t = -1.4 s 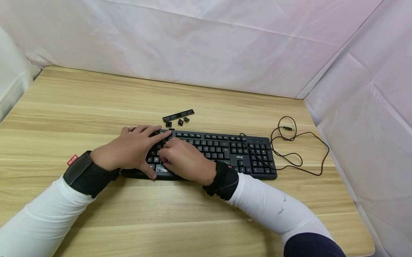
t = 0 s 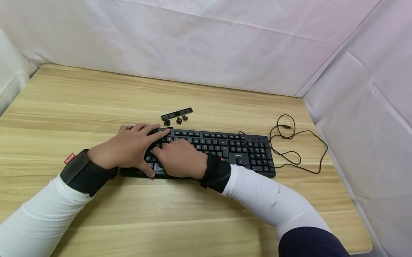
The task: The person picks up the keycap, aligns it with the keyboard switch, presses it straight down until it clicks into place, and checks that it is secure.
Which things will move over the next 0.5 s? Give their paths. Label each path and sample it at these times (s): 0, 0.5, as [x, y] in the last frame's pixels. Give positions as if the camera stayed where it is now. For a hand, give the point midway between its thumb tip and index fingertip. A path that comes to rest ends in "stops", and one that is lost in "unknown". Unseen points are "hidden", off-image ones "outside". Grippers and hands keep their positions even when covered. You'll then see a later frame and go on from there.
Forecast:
right hand: [156, 159] [165, 153]

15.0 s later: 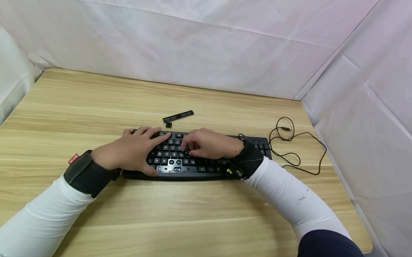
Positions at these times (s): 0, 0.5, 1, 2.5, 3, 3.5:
small black keycap: [187, 149] [189, 149] [189, 150] [173, 160] stops
right hand: [185, 153] [187, 152] [185, 153] [170, 164] [170, 165] [172, 167]

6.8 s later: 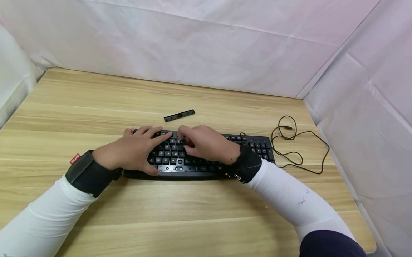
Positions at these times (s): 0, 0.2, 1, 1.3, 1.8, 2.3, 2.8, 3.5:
small black keycap: hidden [185, 146] [188, 153] [187, 152] [187, 155] [181, 159] stops

